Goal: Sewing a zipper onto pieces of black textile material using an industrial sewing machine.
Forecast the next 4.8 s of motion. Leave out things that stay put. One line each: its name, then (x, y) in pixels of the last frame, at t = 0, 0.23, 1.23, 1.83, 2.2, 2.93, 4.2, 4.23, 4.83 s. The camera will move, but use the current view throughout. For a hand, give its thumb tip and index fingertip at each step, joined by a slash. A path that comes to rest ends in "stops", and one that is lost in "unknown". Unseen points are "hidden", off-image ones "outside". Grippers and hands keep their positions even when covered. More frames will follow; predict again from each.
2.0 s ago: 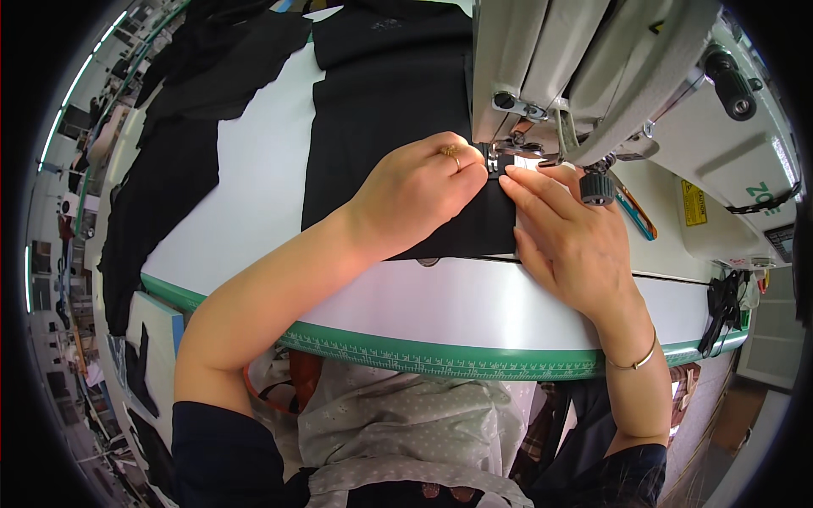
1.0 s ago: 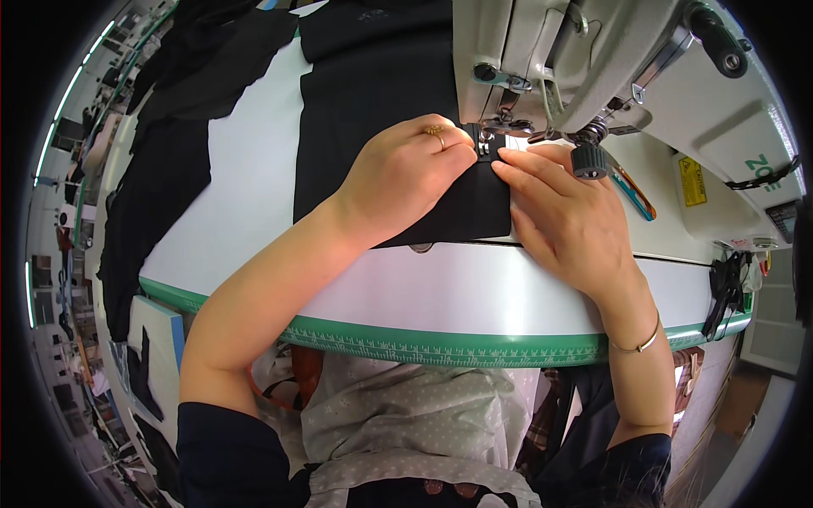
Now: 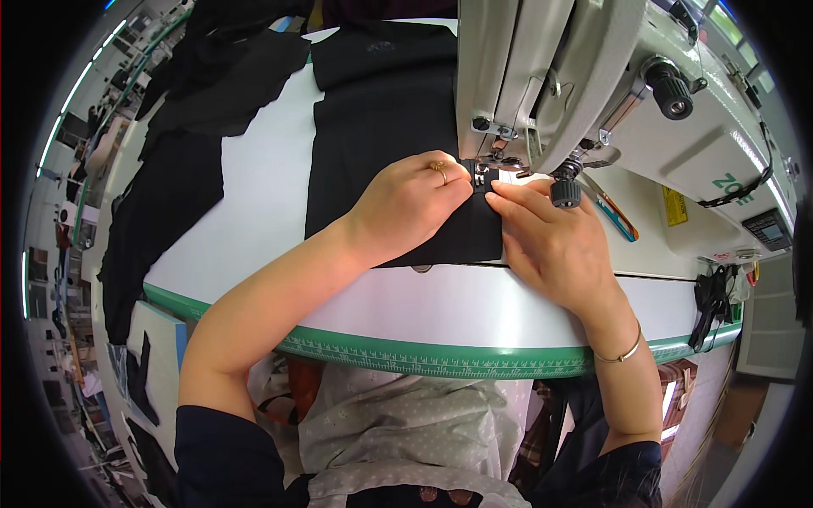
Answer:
black fabric piece with zipper: (387, 140) (387, 136) (388, 134) (414, 119) (435, 113) (430, 113) (456, 117) stops
teal and orange thread snips: (614, 213) (614, 213) (608, 195) (591, 157) (571, 224) (565, 223) (499, 198) stops
right hand: (512, 234)/(499, 200) (540, 213)/(540, 190) (611, 204)/(613, 182) (562, 135)/(567, 114) (569, 212)/(536, 177) (545, 217)/(538, 180) (531, 207)/(530, 205) stops

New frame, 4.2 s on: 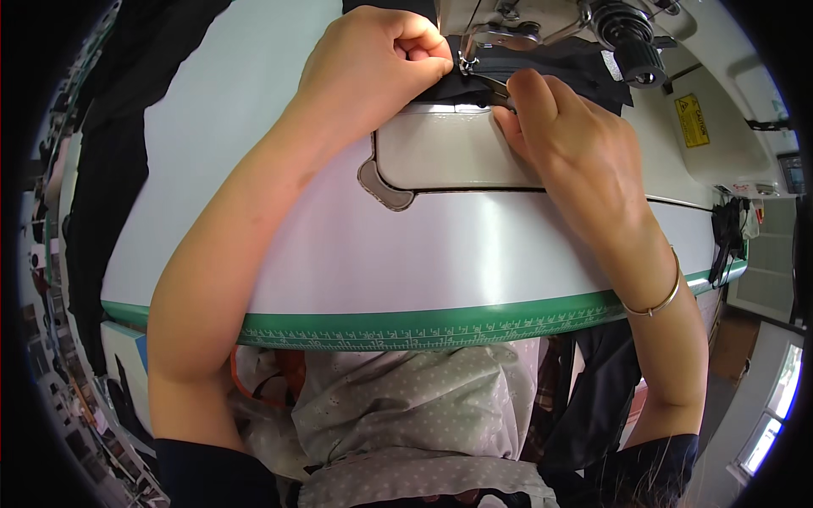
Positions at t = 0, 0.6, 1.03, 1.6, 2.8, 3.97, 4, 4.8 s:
black fabric piece with zipper: (419, 13) (419, 11) (419, 11) (416, 7) (415, 23) (385, 43) (392, 40) (321, 38)
teal and orange thread snips: (503, 90) (499, 88) (498, 89) hidden (668, 152) stops
left hand: (437, 65)/(416, 69) (438, 65)/(423, 67) (438, 65)/(422, 69) (436, 66)/(418, 72) (413, 65)/(400, 9) outside (318, 17)/(334, 1) (280, 126)/(354, 70)

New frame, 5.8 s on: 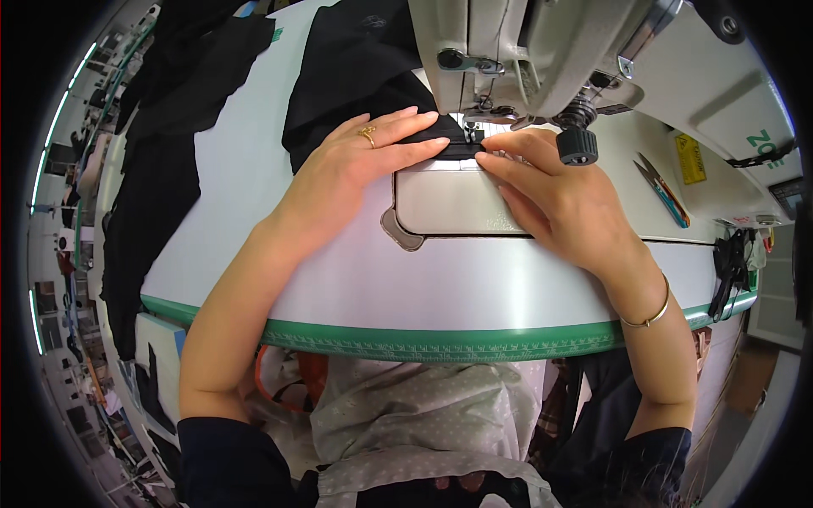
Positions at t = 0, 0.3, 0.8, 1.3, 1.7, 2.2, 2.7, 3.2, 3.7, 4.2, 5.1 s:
black fabric piece with zipper: (356, 86) (365, 88) (362, 91) (362, 89) (362, 83) (363, 69) (365, 64) (205, 212) (139, 214) stops
black mesh fabric panel: hidden hidden hidden hidden hidden hidden hidden hidden hidden (210, 77) (139, 124)
left hand: (390, 166)/(434, 145) (430, 212)/(459, 147) (441, 207)/(461, 152) (450, 201)/(459, 151) (454, 194)/(460, 144) (452, 182)/(456, 126) (411, 145)/(409, 95) (258, 259)/(251, 241) (130, 165)/(126, 148) (201, 76)/(204, 73) (99, 127)/(100, 124)
right hand: (510, 189)/(489, 158) (514, 190)/(490, 159) (512, 188)/(490, 159) (517, 184)/(491, 156) (517, 179)/(493, 147) (519, 173)/(493, 134) (559, 147)/(559, 130) (578, 133)/(571, 120) (610, 206)/(599, 186) (616, 216)/(602, 192) (584, 263)/(566, 247)

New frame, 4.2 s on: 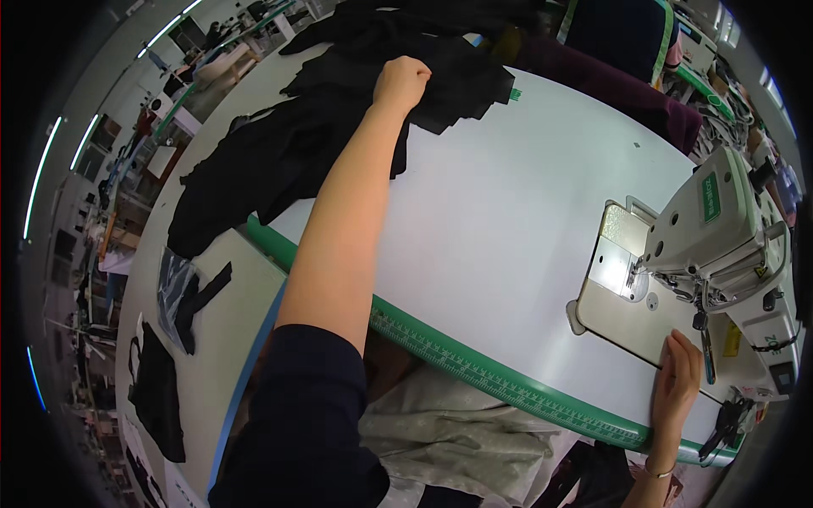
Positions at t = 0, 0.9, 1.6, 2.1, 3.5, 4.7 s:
black fabric piece with zipper: (311, 146) (311, 146) (311, 146) (311, 146) (303, 159) (380, 229)
black mesh fabric panel: (426, 79) (401, 74) (539, 364) (503, 303) (556, 301) (556, 301)
left hand: (423, 73)/(424, 72) (362, 44)/(362, 41) (461, 372)/(473, 365) (474, 266)/(516, 230) (282, 149)/(289, 138) (541, 282)/(554, 279)
right hand: (673, 360)/(673, 341) (648, 382)/(647, 367) outside (673, 386)/(689, 353) (709, 385)/(717, 365) (565, 304)/(580, 301)

